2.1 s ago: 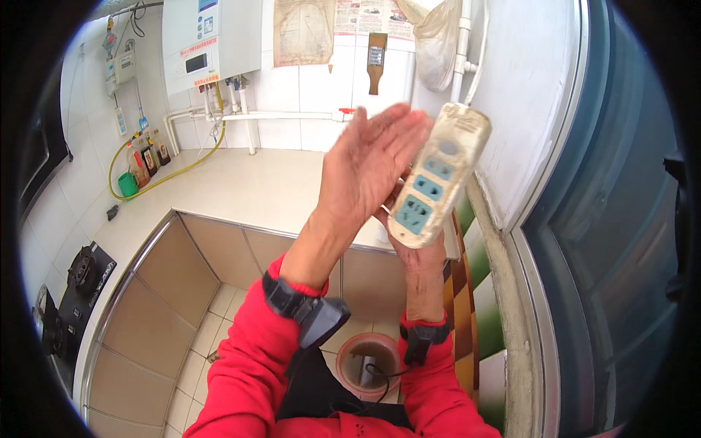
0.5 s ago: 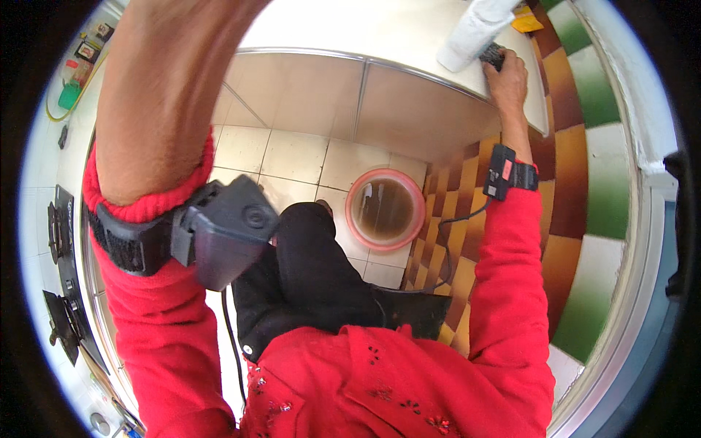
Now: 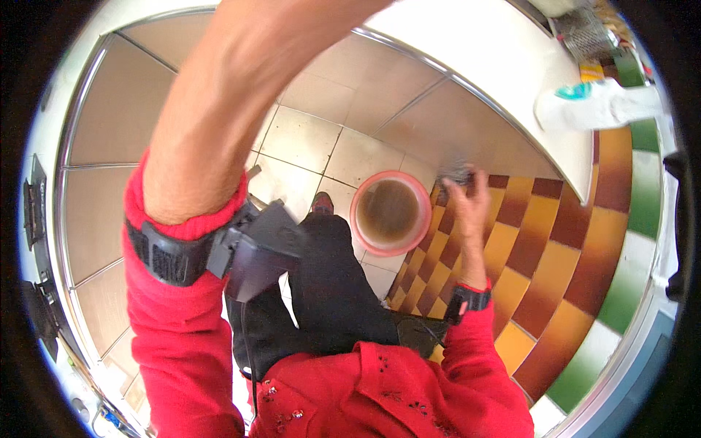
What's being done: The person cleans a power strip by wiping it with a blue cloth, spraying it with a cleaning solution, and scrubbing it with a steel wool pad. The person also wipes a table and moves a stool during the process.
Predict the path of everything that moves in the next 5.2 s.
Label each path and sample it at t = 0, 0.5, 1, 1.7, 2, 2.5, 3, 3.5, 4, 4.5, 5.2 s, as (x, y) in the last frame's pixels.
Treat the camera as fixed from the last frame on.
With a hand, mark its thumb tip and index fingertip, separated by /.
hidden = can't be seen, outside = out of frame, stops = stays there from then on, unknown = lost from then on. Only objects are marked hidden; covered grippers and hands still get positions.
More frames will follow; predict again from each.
gray steel wool pad: (457, 176) (385, 164) (392, 171) (361, 181) (386, 168) (334, 178) (362, 174) (459, 200) (567, 143) (565, 139) (563, 132)
left hand: outside (237, 200)/(239, 190) (240, 219)/(243, 212) (241, 210)/(246, 210) (241, 212)/(245, 211) (251, 211)/(256, 204) (280, 209)/(285, 199) (457, 172)/(467, 161) (542, 143)/(545, 136) (641, 154)/(658, 116) (663, 173)/(660, 127)
right hand: (449, 179)/(464, 167) (384, 167)/(392, 161) (391, 171)/(393, 167) (361, 179)/(362, 179) (385, 173)/(387, 170) (336, 182)/(335, 176) (371, 183)/(363, 163) (461, 210)/(462, 180) (562, 158)/(574, 147) (558, 126)/(565, 124) (554, 126)/(563, 123)

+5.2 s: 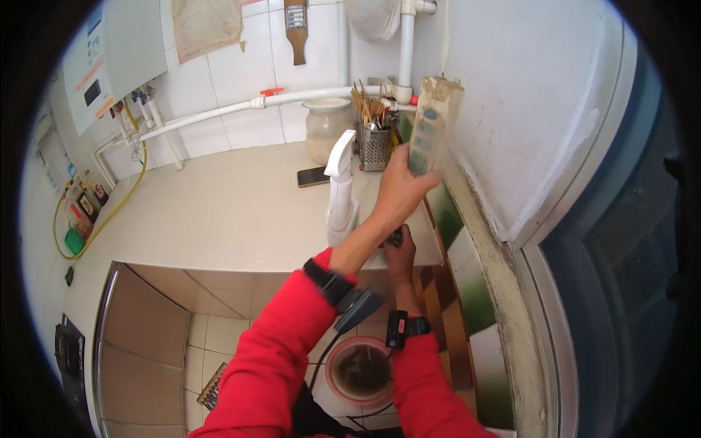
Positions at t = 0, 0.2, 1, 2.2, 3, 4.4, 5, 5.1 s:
cream power strip with blue sockets: (433, 128) (407, 150) (267, 200) (223, 194) (233, 198) (209, 186) (234, 173) (244, 179)
gray steel wool pad: (394, 235) (384, 231) (329, 217) outside (286, 3) (204, 219) (235, 312) (261, 210)
left hand: (436, 175)/(416, 149) (397, 218)/(390, 177) (250, 331)/(269, 210) (220, 314)/(229, 209) (225, 316)/(242, 210) (192, 303)/(232, 205) (176, 255)/(225, 207) (183, 257)/(231, 209)
right hand: (383, 239)/(390, 230) (386, 234)/(393, 224) (359, 263)/(356, 187) (289, 66)/outside (341, 50)/outside (264, 200)/(189, 115) (292, 321)/(220, 294) (311, 263)/(256, 189)

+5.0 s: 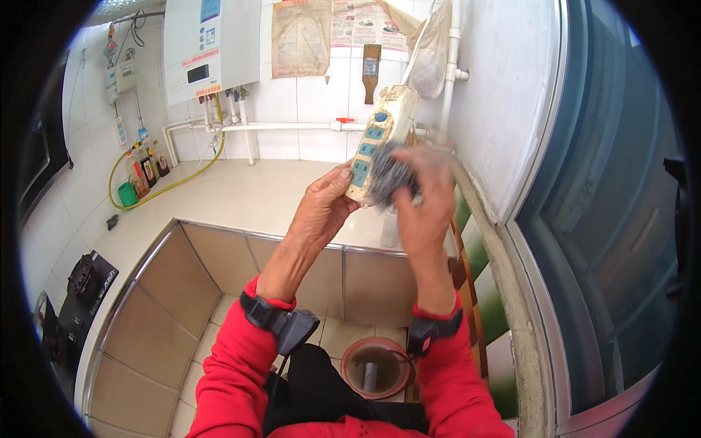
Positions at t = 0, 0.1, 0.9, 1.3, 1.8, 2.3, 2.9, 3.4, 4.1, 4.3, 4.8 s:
gray steel wool pad: (391, 174) (409, 146) (395, 177) (402, 176) (388, 189) (403, 173) (417, 146) (410, 151) (392, 190) (370, 204) (371, 209)
left hand: (345, 169)/(363, 161) (347, 170)/(366, 163) (351, 171)/(351, 157) (359, 174)/(357, 156) (354, 174)/(351, 157) (358, 174)/(353, 155) (359, 171)/(358, 154) stops
right hand: (403, 188)/(401, 157) (414, 169)/(414, 138) (402, 191)/(402, 164) (410, 187)/(407, 161) (383, 210)/(396, 186) (402, 164)/(410, 152) (416, 147)/(418, 137) (410, 158)/(410, 145) (394, 188)/(391, 174) (383, 195)/(380, 180) (384, 201)/(380, 187)

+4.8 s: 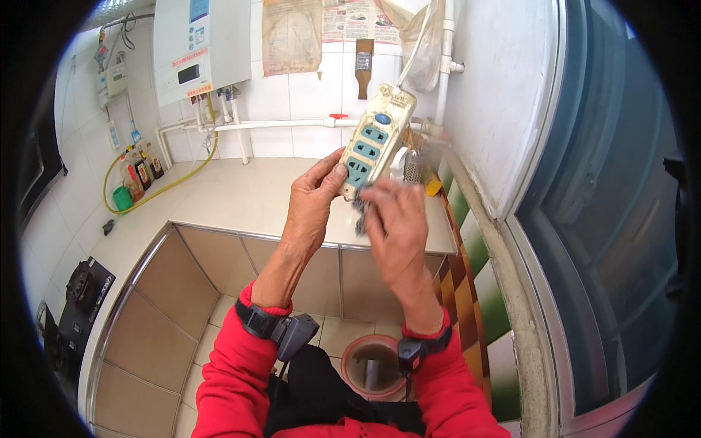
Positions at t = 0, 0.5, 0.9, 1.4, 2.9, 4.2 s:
gray steel wool pad: (365, 208) (364, 208) (367, 200) (395, 189) (391, 203) (384, 193)
left hand: (346, 166)/(347, 151) (342, 166)/(346, 156) (339, 163)/(352, 154) (350, 171)/(345, 152) (355, 171)/(350, 152) (366, 182)/(360, 163)
right hand: (378, 199)/(374, 184) (379, 198)/(375, 188) (380, 190)/(379, 175) (385, 178)/(398, 169) (385, 183)/(403, 169) (388, 194)/(394, 175)

